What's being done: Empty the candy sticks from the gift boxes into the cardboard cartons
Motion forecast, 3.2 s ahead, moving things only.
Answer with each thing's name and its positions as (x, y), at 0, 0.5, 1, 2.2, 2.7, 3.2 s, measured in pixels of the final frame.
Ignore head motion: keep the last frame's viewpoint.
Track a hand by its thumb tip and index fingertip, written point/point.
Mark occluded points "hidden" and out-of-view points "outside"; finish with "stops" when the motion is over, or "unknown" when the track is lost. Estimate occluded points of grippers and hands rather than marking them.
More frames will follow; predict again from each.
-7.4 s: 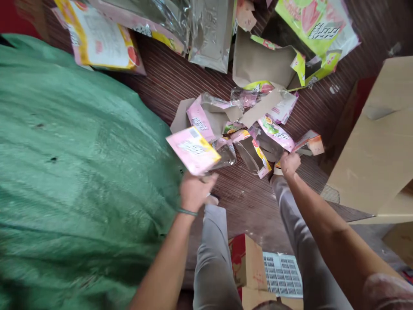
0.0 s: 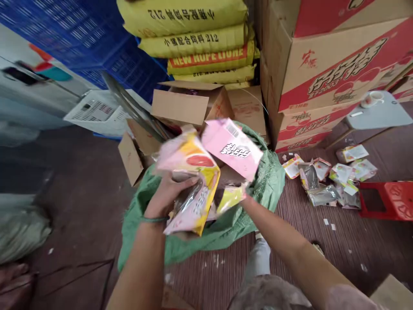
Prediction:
long pink gift box with clear window: (308, 177) (308, 177) (308, 177) (308, 177) (308, 177) (308, 168)

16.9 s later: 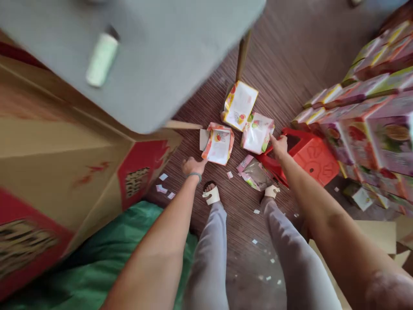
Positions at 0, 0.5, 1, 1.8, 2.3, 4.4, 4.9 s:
orange and white gift box: (218, 144) (223, 151) (227, 157) (238, 118) hidden outside hidden
yellow and white gift box: (239, 105) (239, 105) (239, 105) (230, 93) hidden outside hidden
pink, green and white gift box: (257, 133) (252, 129) (245, 183) (254, 192) (254, 193) hidden hidden
flattened pink gift box with clear window: (256, 173) (256, 173) (256, 173) (244, 175) (245, 175) hidden hidden
right hand: (269, 135)/(278, 136) (253, 128)/(257, 129) (256, 178)/(257, 169) (252, 186)/(252, 185) (252, 187)/(251, 189) unknown

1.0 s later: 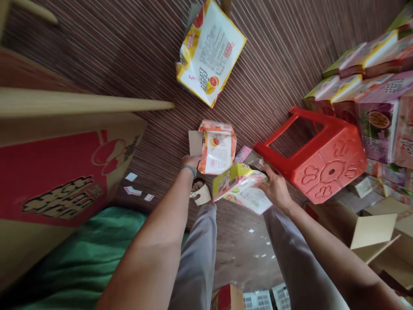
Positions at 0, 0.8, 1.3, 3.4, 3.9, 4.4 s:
orange and white gift box: (217, 148) (233, 92) hidden hidden hidden hidden
yellow and white gift box: (211, 52) (218, 43) hidden hidden hidden hidden
pink, green and white gift box: (242, 187) (252, 190) (252, 191) hidden hidden hidden
flattened pink gift box with clear window: (250, 158) (240, 168) (241, 169) hidden hidden hidden
left hand: (203, 159)/(199, 158) (212, 88)/(200, 75) unknown
right hand: (257, 182)/(258, 168) (250, 183)/(250, 181) (251, 186)/(249, 187) unknown

